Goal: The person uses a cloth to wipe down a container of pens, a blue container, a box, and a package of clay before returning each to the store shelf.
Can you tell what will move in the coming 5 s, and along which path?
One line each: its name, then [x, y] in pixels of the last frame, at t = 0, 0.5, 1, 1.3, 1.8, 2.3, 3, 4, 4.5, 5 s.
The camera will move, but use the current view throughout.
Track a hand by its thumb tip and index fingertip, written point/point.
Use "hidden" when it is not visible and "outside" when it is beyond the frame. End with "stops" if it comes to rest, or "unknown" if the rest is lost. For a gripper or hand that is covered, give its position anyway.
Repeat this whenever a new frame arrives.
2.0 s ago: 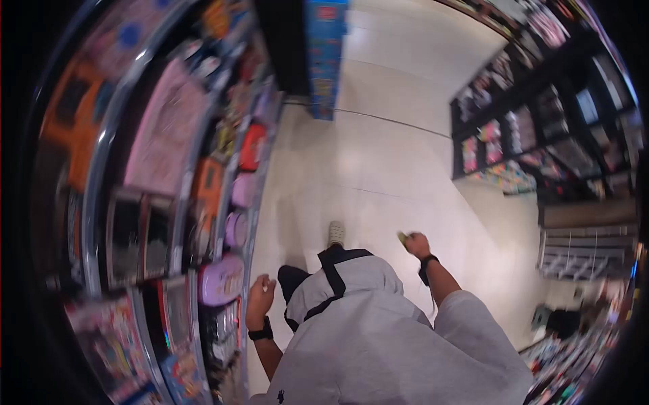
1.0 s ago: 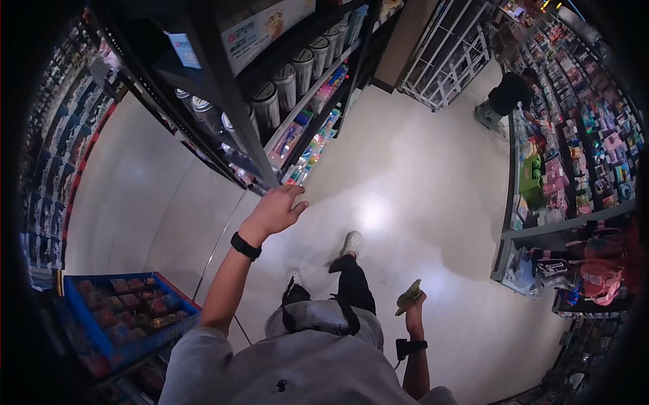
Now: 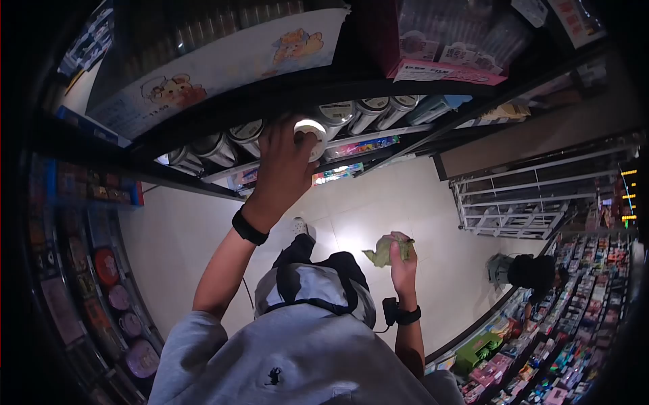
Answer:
green cloth: [385, 250] [397, 187] [394, 201] [399, 180] [386, 175] [381, 152] [335, 225] [347, 224] [330, 208] [324, 236]
clear pen jar with silver lid: [306, 140] [317, 212] [342, 247] [286, 238] [246, 222] [276, 222] [287, 247] [317, 201] [301, 217] [290, 222]
left hand: [310, 161]/[311, 137] [340, 220]/[288, 219] [373, 257]/[304, 253] [309, 254]/[239, 235] [262, 234]/[195, 211] [304, 232]/[223, 217] [317, 280]/[242, 239] [335, 255]/[311, 210] [315, 254]/[282, 202] [295, 265]/[258, 204]
right hand: [391, 245]/[390, 239] [411, 187]/[420, 194] [401, 215]/[394, 198] [409, 178]/[396, 153] [406, 173]/[390, 139] [416, 140]/[403, 113] [317, 279]/[299, 232] [344, 257]/[326, 205] [322, 272]/[340, 185] [314, 257]/[320, 215]

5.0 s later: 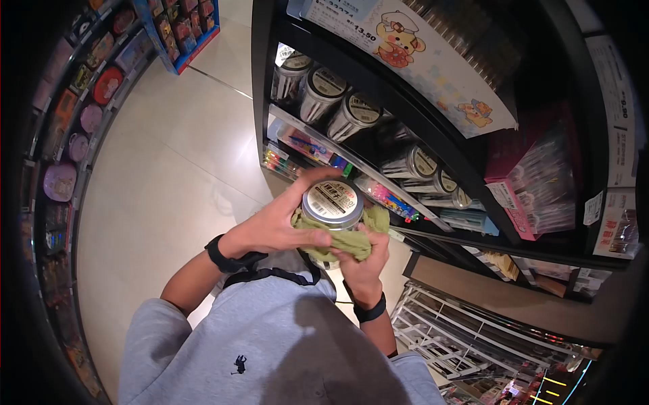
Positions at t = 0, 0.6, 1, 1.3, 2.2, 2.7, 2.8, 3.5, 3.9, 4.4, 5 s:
green cloth: [348, 241] [383, 244] [323, 259] [322, 247] [362, 255] [359, 233] [343, 237] [387, 240] [385, 228] [387, 228] [390, 221]
clear pen jar with silver lid: [332, 208] [361, 220] [324, 213] [299, 206] [319, 218] [300, 210] [296, 206] [371, 188] [391, 157] [392, 145] [390, 143]
left hand: [332, 245]/[336, 173] [371, 257]/[361, 204] [323, 248]/[323, 191] [302, 242]/[295, 182] [329, 269]/[320, 178] [308, 258]/[300, 164] [306, 257]/[299, 163] [368, 204]/[372, 153] [378, 168]/[392, 129] [385, 169]/[400, 142] [376, 166]/[396, 133]
right hand: [323, 250]/[360, 224] [337, 262]/[390, 214] [323, 270]/[342, 216] [317, 258]/[341, 236] [370, 262]/[374, 228] [334, 257]/[384, 208] [328, 282]/[370, 212] [380, 243]/[390, 232] [379, 232]/[390, 220] [383, 234]/[393, 221] [383, 224]/[394, 213]

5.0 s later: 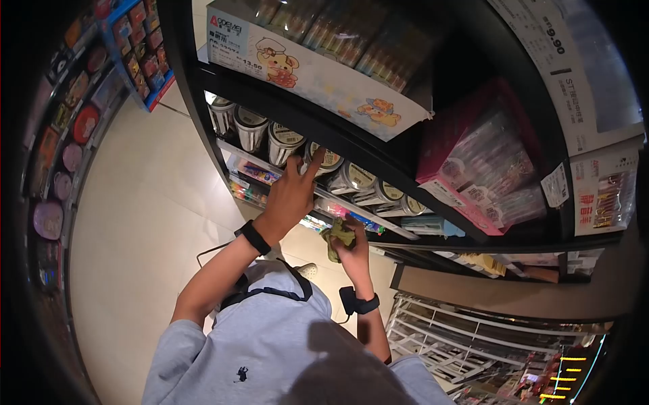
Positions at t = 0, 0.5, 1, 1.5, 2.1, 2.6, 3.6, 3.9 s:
green cloth: [339, 237] [344, 234] [352, 240] [354, 234] [288, 231] [346, 245] [310, 248] [334, 244]
clear pen jar with silver lid: [352, 178] [355, 181] [357, 187] [311, 214] [248, 226] [305, 229] [248, 236] [284, 222]
left hand: [311, 185]/[321, 150] [346, 204]/[342, 170] [357, 209]/[339, 178] [322, 238]/[308, 190] [241, 266]/[240, 202] [327, 263]/[291, 193] [219, 260]/[246, 193] [256, 192]/[286, 169]
right hand: [333, 241]/[343, 228] [336, 237]/[343, 225] [345, 246]/[350, 232] [351, 244]/[361, 227] [285, 236]/[290, 207] [325, 263]/[350, 226] [307, 246]/[302, 227] [338, 245]/[334, 230]

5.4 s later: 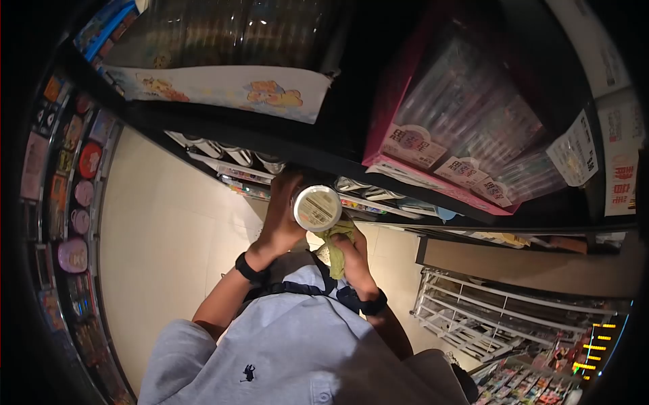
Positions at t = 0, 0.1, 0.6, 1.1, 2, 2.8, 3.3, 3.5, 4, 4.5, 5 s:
green cloth: [337, 243] [333, 241] [330, 237] [326, 233] [323, 219] [317, 220] [354, 231] [364, 224] [358, 223] [356, 254] [317, 251]
clear pen jar with silver lid: [317, 209] [320, 203] [300, 195] [308, 194] [318, 178] [314, 174] stops
clear pen jar with silver lid: [351, 185] [351, 185] [351, 185] [351, 185] [351, 185] [351, 185] [351, 185] [351, 185] [352, 180] [342, 219] [263, 222]
left hand: [314, 216]/[304, 176] [316, 215]/[306, 175] [300, 223]/[295, 176] [297, 204]/[301, 166] [306, 197]/[296, 165] [301, 208]/[295, 167] [335, 221]/[332, 192] [349, 216]/[343, 179] [344, 215]/[335, 174] [336, 235]/[338, 205] [285, 261]/[265, 190]
right hand: [335, 237]/[331, 213] [332, 234]/[329, 215] [331, 236]/[327, 220] [327, 232]/[326, 209] [322, 216]/[328, 193] [319, 216]/[324, 189] [362, 226]/[366, 200] [366, 222]/[362, 199] [362, 220]/[354, 201] [371, 238]/[363, 226] [308, 251]/[326, 223]

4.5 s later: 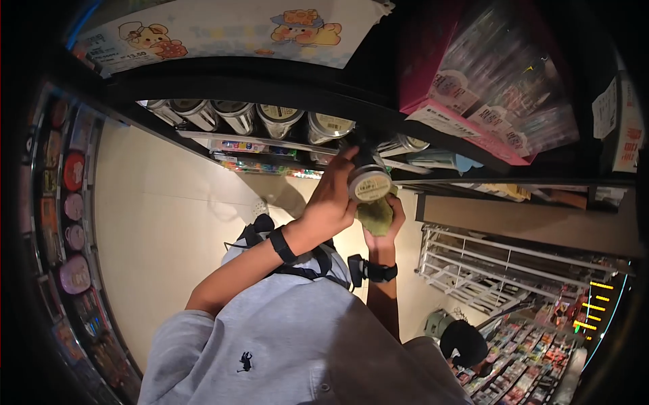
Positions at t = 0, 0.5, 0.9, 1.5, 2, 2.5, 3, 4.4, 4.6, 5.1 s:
green cloth: [374, 215] [349, 214] [376, 192] [362, 206] [346, 203] [385, 197] [396, 202] [418, 208] [420, 207] [374, 232]
clear pen jar with silver lid: [368, 176] [302, 186] [320, 183] [318, 187] [282, 177] [338, 207] [357, 197] [379, 230] [379, 225] [370, 185]
left hand: [357, 196]/[358, 162] [319, 230]/[281, 152] [343, 223]/[284, 143] [326, 215]/[292, 144] [295, 225]/[252, 139] [345, 255]/[332, 168] [375, 242]/[356, 170] [373, 267]/[377, 197] [379, 253]/[382, 186] [355, 196]/[382, 170]
right hand: [388, 196]/[378, 184] [341, 215]/[356, 181] [353, 200]/[363, 166] [358, 198]/[359, 163] [355, 193]/[344, 178] [382, 192]/[373, 172] [401, 194]/[397, 181] [395, 214]/[395, 189] [407, 214]/[399, 194] [379, 203]/[386, 173]

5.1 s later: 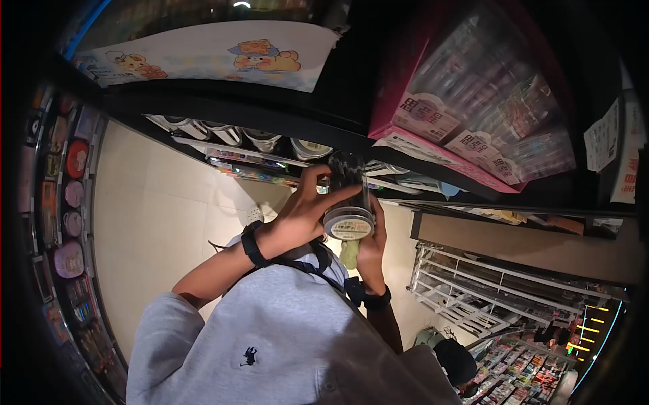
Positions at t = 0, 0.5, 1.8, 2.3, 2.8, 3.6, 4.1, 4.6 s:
green cloth: [351, 252] [348, 221] [384, 211] [372, 219] [393, 264] [441, 258] [415, 262] [414, 273]
clear pen jar with silver lid: [348, 206] [358, 171] [357, 150] stops
clear pen jar with silver lid: [381, 169] [381, 169] [381, 169] [399, 182] [360, 232] [419, 272] [405, 278] [397, 266]
left hand: [333, 215]/[359, 192] [338, 191]/[329, 157] [370, 198]/[367, 162] [378, 205]/[373, 160] [351, 263]/[355, 218] [402, 288]/[412, 246] [392, 297]/[391, 251] [394, 289]/[390, 254]
right hand: [358, 223]/[368, 193] [351, 208]/[365, 176] [391, 203]/[407, 183] [378, 204]/[391, 178] [401, 261]/[417, 242] [455, 257]/[436, 239] [421, 237]/[406, 235] [423, 241]/[413, 230]

